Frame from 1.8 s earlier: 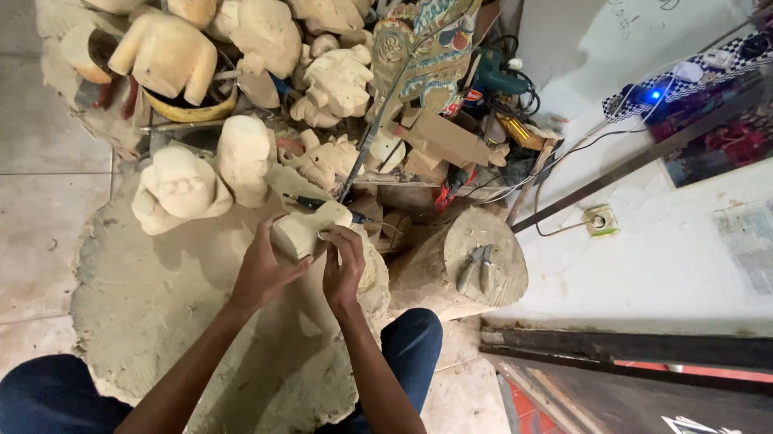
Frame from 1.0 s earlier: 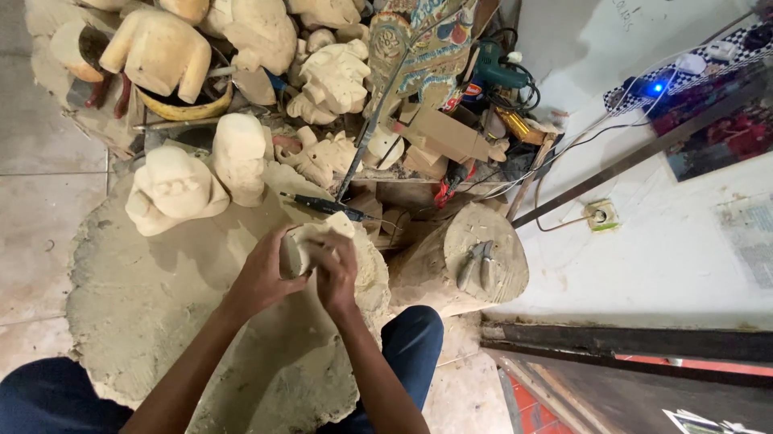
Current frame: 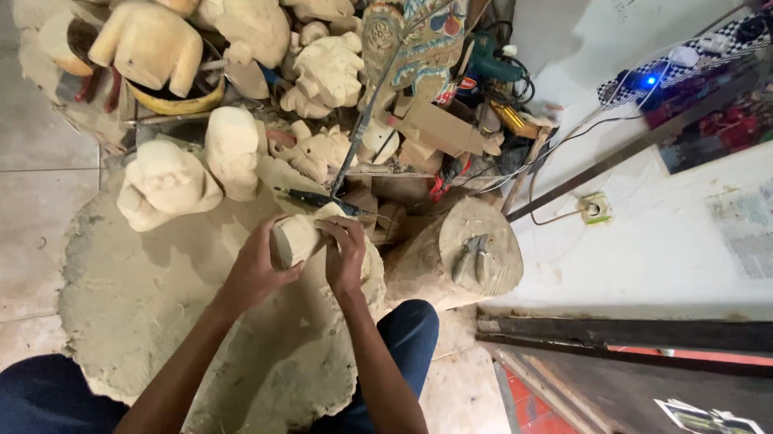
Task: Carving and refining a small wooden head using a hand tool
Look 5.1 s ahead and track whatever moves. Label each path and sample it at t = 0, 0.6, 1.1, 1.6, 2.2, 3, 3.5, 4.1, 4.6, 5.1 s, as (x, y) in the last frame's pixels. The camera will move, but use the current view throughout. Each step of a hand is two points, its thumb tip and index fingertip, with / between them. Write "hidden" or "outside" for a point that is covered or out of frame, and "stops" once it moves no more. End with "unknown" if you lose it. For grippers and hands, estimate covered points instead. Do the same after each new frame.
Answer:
small folded piece of sandpaper: (320, 224) hidden hidden hidden hidden hidden (320, 230) (298, 231) (308, 240) (309, 232)
left hand: (303, 272)/(283, 215) (304, 277)/(287, 231) (308, 281)/(285, 240) (311, 267)/(278, 229) (311, 274)/(280, 237) (309, 276)/(284, 239) (306, 268)/(276, 232) (304, 275)/(277, 239) (309, 268)/(278, 238) (301, 264)/(280, 209)
right hand: (327, 231)/(319, 224) (303, 239)/(298, 241) (313, 236)/(315, 235) (318, 235)/(314, 236) (298, 235)/(293, 231) (310, 224)/(305, 222) (323, 233)/(318, 230) (301, 229)/(294, 227) (312, 236)/(306, 238) (311, 234)/(309, 234)

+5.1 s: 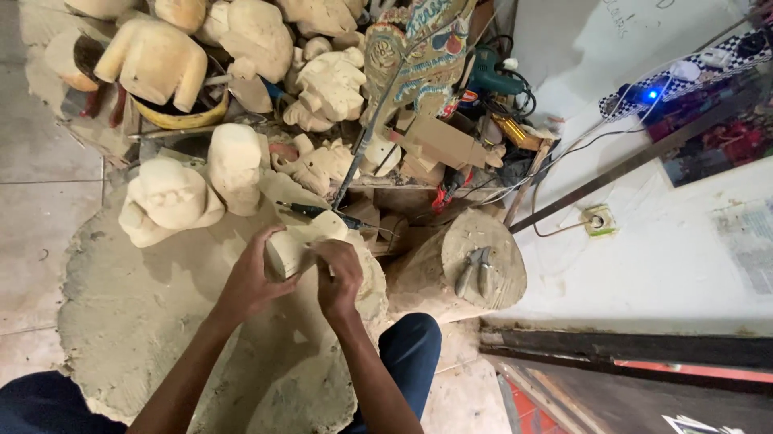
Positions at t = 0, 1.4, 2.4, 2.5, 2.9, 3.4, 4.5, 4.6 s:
small folded piece of sandpaper: (310, 247) hidden (311, 246) (303, 249) (332, 237) (313, 252) (316, 253) (305, 261)
left hand: (302, 279)/(282, 224) (309, 294)/(281, 256) (306, 295)/(282, 251) (308, 293)/(281, 248) (310, 295)/(277, 258) (306, 292)/(280, 249) (313, 294)/(281, 252) (317, 293)/(282, 247)
right hand: (312, 249)/(310, 249) (319, 243)/(314, 242) (313, 247)/(308, 241) (307, 250)/(299, 246) (328, 242)/(327, 234) (313, 257)/(311, 249) (316, 257)/(308, 251) (308, 264)/(301, 259)

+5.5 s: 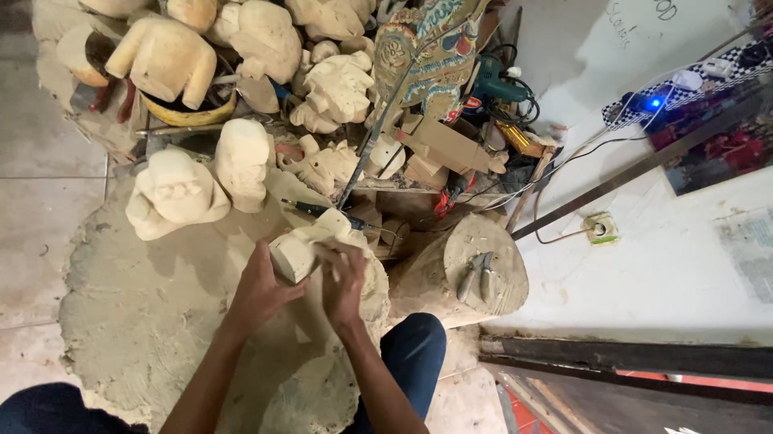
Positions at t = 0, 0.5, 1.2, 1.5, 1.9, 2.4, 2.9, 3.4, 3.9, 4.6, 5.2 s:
small folded piece of sandpaper: (319, 250) (329, 245) (348, 239) (324, 242) (327, 245) (327, 244) (310, 254) (304, 252) (320, 253) stops
left hand: (319, 283)/(284, 249) (313, 294)/(291, 252) (307, 283)/(301, 235) (293, 285)/(294, 240) (293, 288)/(298, 252) (277, 285)/(300, 259) (318, 290)/(292, 229) (314, 300)/(300, 223) (291, 254)/(281, 218) (306, 285)/(303, 225) (311, 295)/(304, 229)
right hand: (323, 255)/(316, 250) (332, 248)/(324, 242) (353, 247)/(346, 237) (325, 251)/(318, 241) (330, 254)/(326, 247) (332, 251)/(328, 240) (314, 259)/(306, 251) (311, 259)/(302, 249) (324, 263)/(318, 252) (326, 259)/(319, 253) (329, 263)/(320, 258)

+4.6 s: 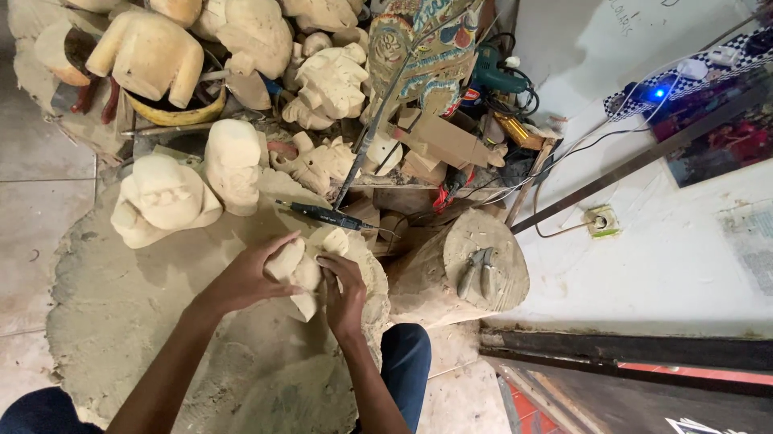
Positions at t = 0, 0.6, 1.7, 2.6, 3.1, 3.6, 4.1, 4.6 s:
small pale wooden figurine: (303, 266) (302, 247) (303, 245) (301, 251) stops
left hand: (304, 295)/(301, 232) (309, 304)/(301, 236) (315, 302)/(310, 240) (301, 306)/(298, 246) (303, 305)/(297, 245) (300, 305)/(293, 245) (301, 311)/(300, 253) (300, 310)/(295, 247)

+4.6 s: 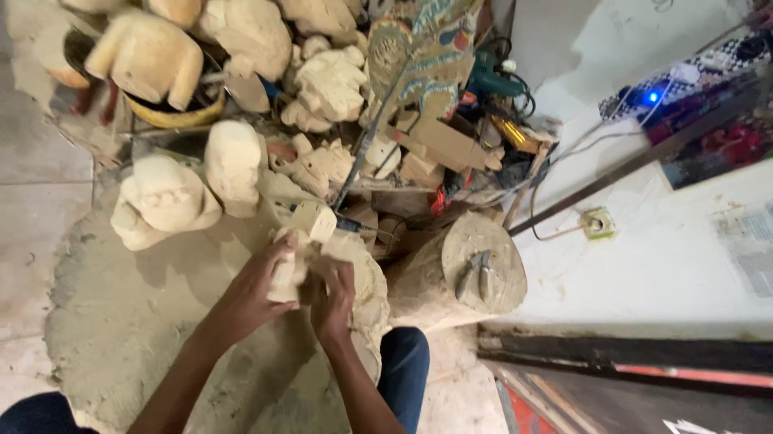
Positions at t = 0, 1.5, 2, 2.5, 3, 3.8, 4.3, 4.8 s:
small folded piece of sandpaper: hidden (307, 259) (313, 258) (316, 256) (313, 255) hidden hidden (338, 243)
left hand: (299, 312)/(295, 249) (308, 292)/(269, 237) (307, 292)/(274, 238) (309, 295)/(280, 241) (314, 299)/(286, 239) (316, 305)/(290, 244) (312, 311)/(292, 248) (315, 306)/(293, 245)
right hand: (318, 269)/(312, 266) (306, 265)/(301, 263) (312, 262)/(308, 259) (320, 260)/(315, 255) (312, 257)/(309, 251) (312, 268)/(306, 265) (309, 273)/(306, 277) (344, 247)/(340, 241)

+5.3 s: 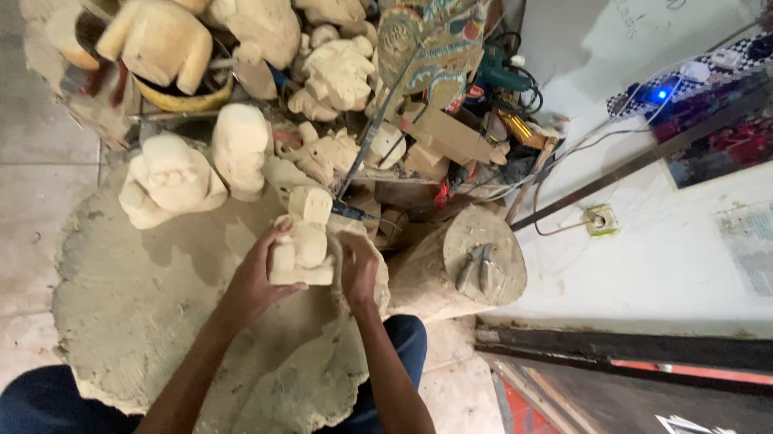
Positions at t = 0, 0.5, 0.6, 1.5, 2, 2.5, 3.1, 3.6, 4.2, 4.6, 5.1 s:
small pale wooden figurine: (304, 239) (301, 237) (301, 236) (299, 233) (284, 233) (293, 230) (293, 232) (296, 241) (306, 250) (312, 246) (316, 249)
small folded piece of sandpaper: (323, 241) (307, 253) (324, 240) (332, 234) (339, 242) (344, 238) (306, 243) (335, 234) (344, 245) (333, 253) (340, 252)
left hand: (309, 291)/(286, 232) (315, 285)/(289, 226) (314, 283)/(289, 226) (310, 279)/(284, 222) (314, 273)/(295, 219) (317, 273)/(320, 213) (310, 268)/(311, 215) (324, 264)/(308, 215) (320, 289)/(315, 216) (326, 292)/(323, 223) (318, 225)/(326, 216)
right hand: (343, 240)/(337, 234) (318, 253)/(310, 255) (329, 247)/(320, 242) (334, 238)/(330, 234) (350, 242)/(344, 238) (358, 238)/(351, 233) (310, 248)/(301, 240) (341, 234)/(333, 229) (349, 247)/(340, 242) (334, 252)/(333, 245) (341, 255)/(339, 248)

